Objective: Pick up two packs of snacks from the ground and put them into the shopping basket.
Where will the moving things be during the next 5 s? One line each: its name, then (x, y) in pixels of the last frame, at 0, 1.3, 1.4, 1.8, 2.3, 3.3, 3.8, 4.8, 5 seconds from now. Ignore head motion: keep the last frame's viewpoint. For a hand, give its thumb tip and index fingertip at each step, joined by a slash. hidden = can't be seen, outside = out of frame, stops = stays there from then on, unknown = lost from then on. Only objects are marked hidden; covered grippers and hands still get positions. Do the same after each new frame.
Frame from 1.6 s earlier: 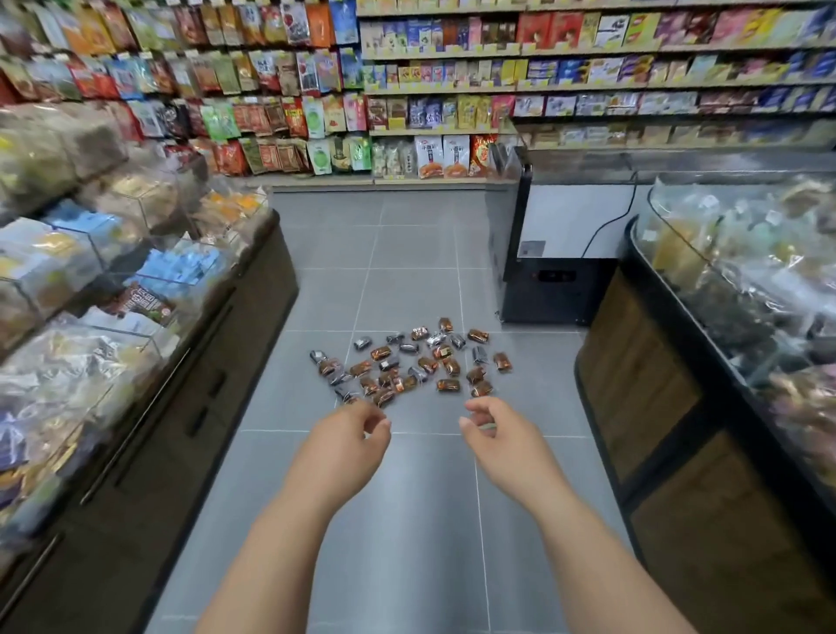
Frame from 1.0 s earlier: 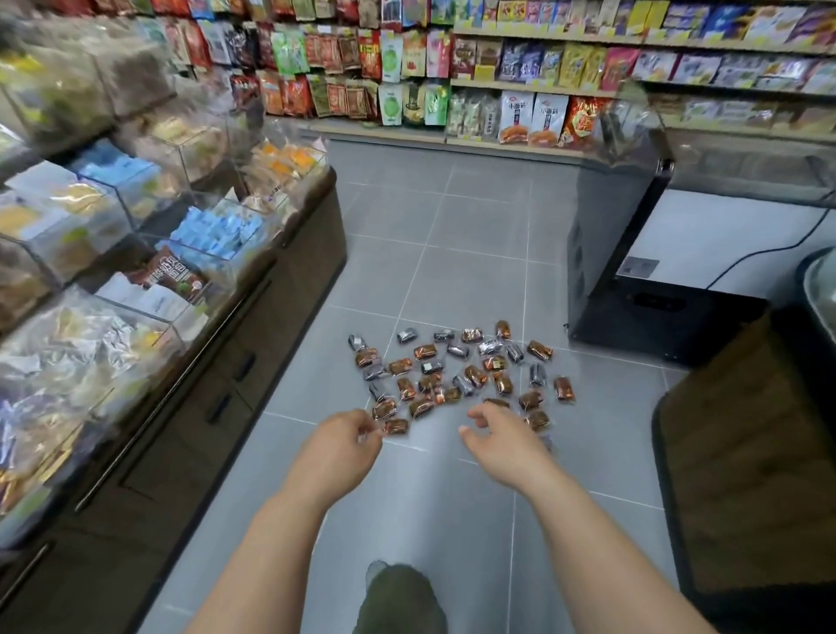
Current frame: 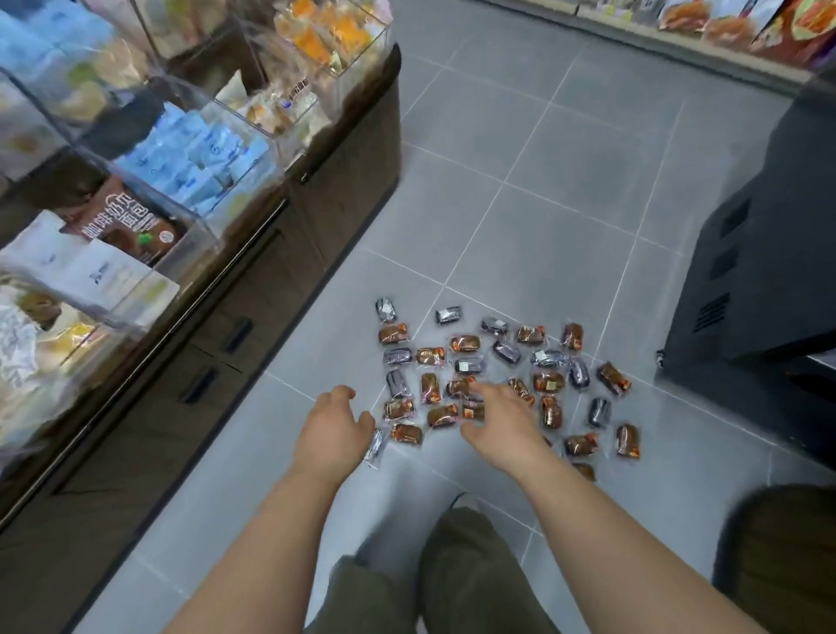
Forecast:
dark snack pack with white print: (376, 446) (377, 437) (377, 438) (368, 430) (365, 348) (442, 216) (764, 625) hidden hidden
brown snack pack with orange logo: (406, 434) (400, 431) (401, 433) (398, 424) (416, 342) (602, 284) outside hidden hidden
left hand: (362, 408)/(348, 389) (384, 449)/(366, 428) (381, 447)/(365, 427) (376, 437)/(354, 421) (371, 356)/(342, 333) (457, 246)/(428, 199) outside/(746, 593) unknown
right hand: (458, 418)/(470, 375) (405, 443)/(405, 419) (409, 441)/(406, 419) (402, 434)/(406, 412) (406, 355)/(432, 327) (555, 303)/(623, 284) outside unknown

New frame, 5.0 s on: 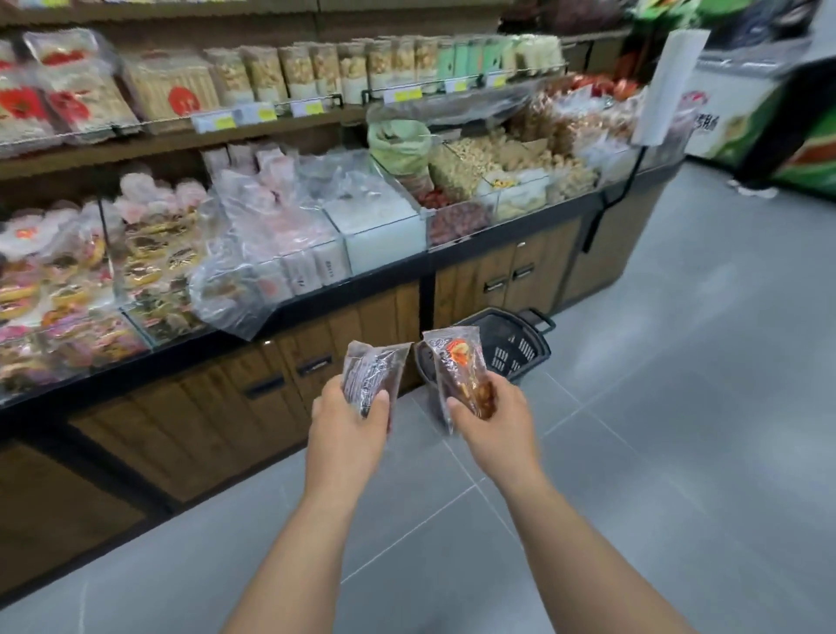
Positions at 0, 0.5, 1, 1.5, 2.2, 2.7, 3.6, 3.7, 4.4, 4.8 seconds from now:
dark snack pack with white print: (372, 375) (466, 317) (483, 251) (490, 249) (471, 316) (466, 377) (469, 400) stops
brown snack pack with orange logo: (464, 374) (557, 323) (543, 245) (543, 226) (509, 286) (488, 354) (488, 384) stops
left hand: (379, 386)/(351, 368) (485, 320)/(457, 305) (497, 239)/(479, 236) (506, 233)/(484, 235) (483, 299)/(465, 304) (473, 363)/(463, 369) (473, 367)/(463, 369) (471, 349)/(462, 351) (470, 197)/(473, 198) (489, 156)/(489, 162)
right hand: (450, 397)/(473, 369) (540, 334)/(555, 324) (536, 249)/(545, 248) (542, 231)/(545, 230) (509, 288)/(511, 291) (488, 359)/(494, 362) (487, 361)/(484, 361) (482, 345)/(480, 346) (485, 202)/(480, 198) (512, 161)/(502, 163)

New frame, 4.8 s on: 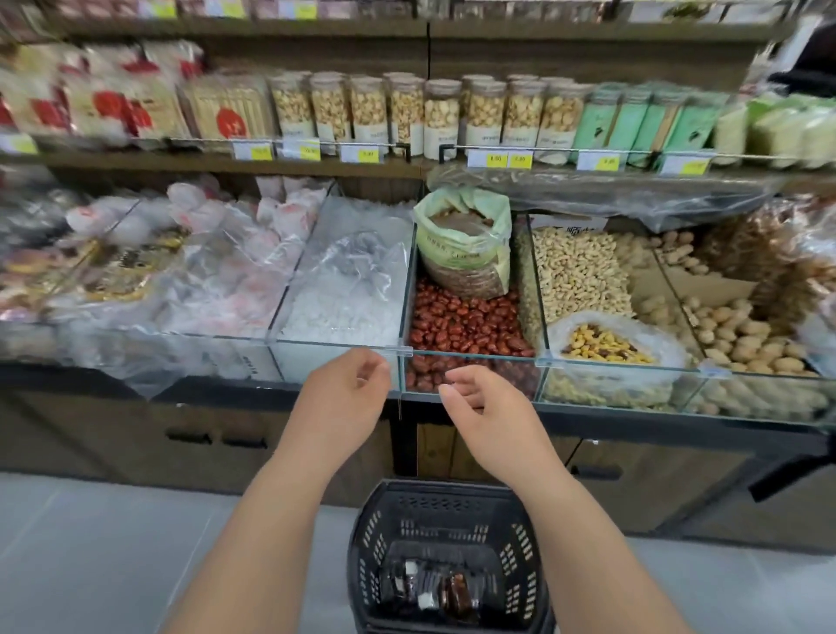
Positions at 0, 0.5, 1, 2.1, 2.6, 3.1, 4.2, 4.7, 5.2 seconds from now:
left hand: (384, 357)/(392, 365) (175, 524)/(195, 531) unknown
right hand: (444, 382)/(443, 369) (286, 497)/(281, 473) outside outside outside outside outside outside outside

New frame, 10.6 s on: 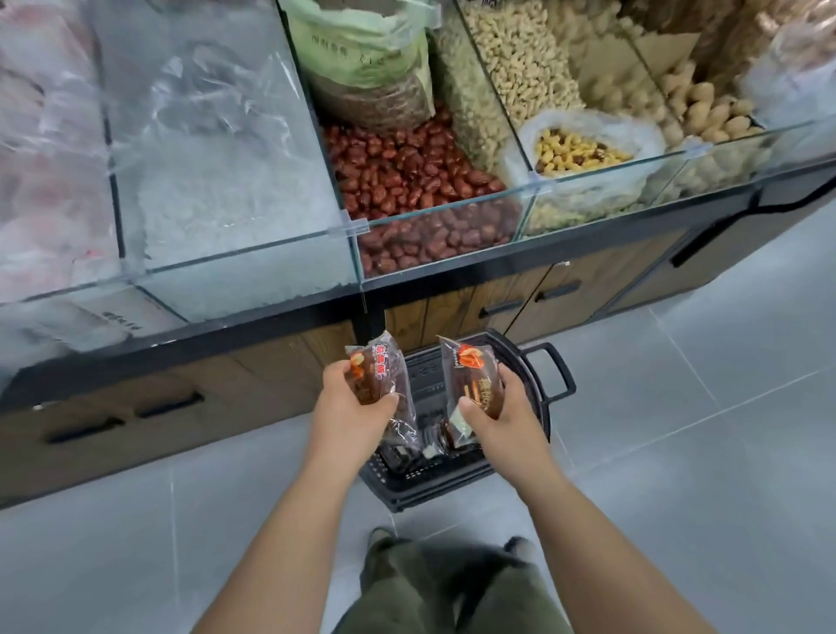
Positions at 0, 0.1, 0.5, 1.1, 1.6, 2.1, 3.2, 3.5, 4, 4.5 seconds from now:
brown snack pack with red label: (376, 376) (373, 376) (385, 396) (408, 437) (408, 434) (418, 444) (418, 444) (418, 444) hidden hidden
brown snack pack with orange logo and white sticker: (473, 380) (465, 376) (447, 397) (439, 431) (441, 428) (453, 435) (453, 435) hidden hidden hidden
left hand: (394, 390)/(354, 359) (391, 389)/(354, 361) (399, 405)/(374, 391) (423, 446)/(405, 439) (423, 447)/(414, 435) (406, 402)/(409, 405) (388, 244)/(400, 239) (133, 352)/(162, 345) unknown
right hand: (464, 399)/(479, 370) (456, 392)/(468, 365) (436, 409)/(452, 388) (433, 442)/(448, 424) (445, 443)/(450, 427) (438, 392)/(431, 384) (493, 214)/(463, 208) (344, 258)/(303, 256) unknown

